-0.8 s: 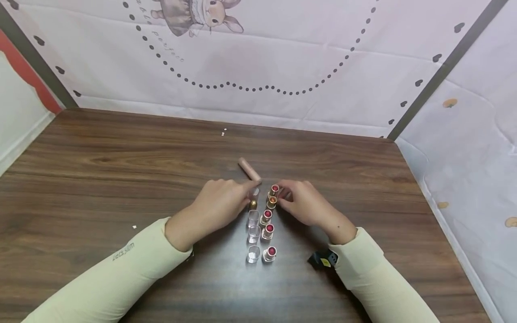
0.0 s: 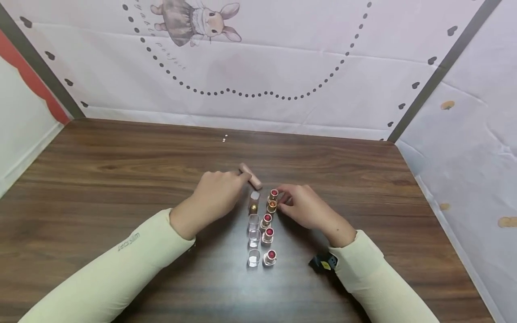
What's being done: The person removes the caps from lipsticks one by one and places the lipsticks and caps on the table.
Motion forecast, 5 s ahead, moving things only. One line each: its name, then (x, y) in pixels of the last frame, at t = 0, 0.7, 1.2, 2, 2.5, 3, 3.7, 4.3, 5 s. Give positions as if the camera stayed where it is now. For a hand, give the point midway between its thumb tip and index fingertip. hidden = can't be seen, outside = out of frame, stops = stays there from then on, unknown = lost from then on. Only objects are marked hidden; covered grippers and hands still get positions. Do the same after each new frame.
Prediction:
slim pinkish-beige lipstick: (250, 176) (252, 176) (250, 182) (242, 175) (254, 176) (267, 190) (263, 190) (264, 191) (266, 197)
left hand: (235, 182) (236, 173) (234, 178) (226, 179) (236, 180) (249, 193) (250, 192) (251, 192) (256, 199)
right hand: (265, 198) (262, 194) (264, 196) (267, 190) (269, 176) (262, 187) (260, 190) (257, 193) (257, 200)

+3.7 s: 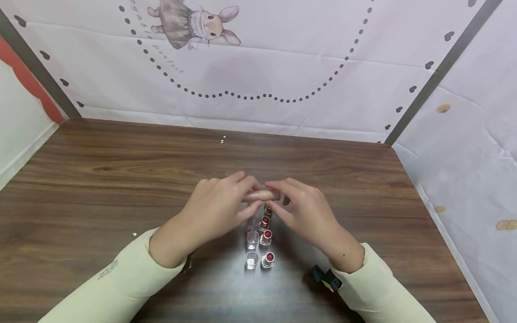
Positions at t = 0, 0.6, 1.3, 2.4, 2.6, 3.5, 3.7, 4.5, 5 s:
slim pinkish-beige lipstick: (260, 195) (261, 196) (263, 202) (264, 202) stops
right hand: (257, 194) (255, 197) (254, 205) (252, 205) (252, 207) stops

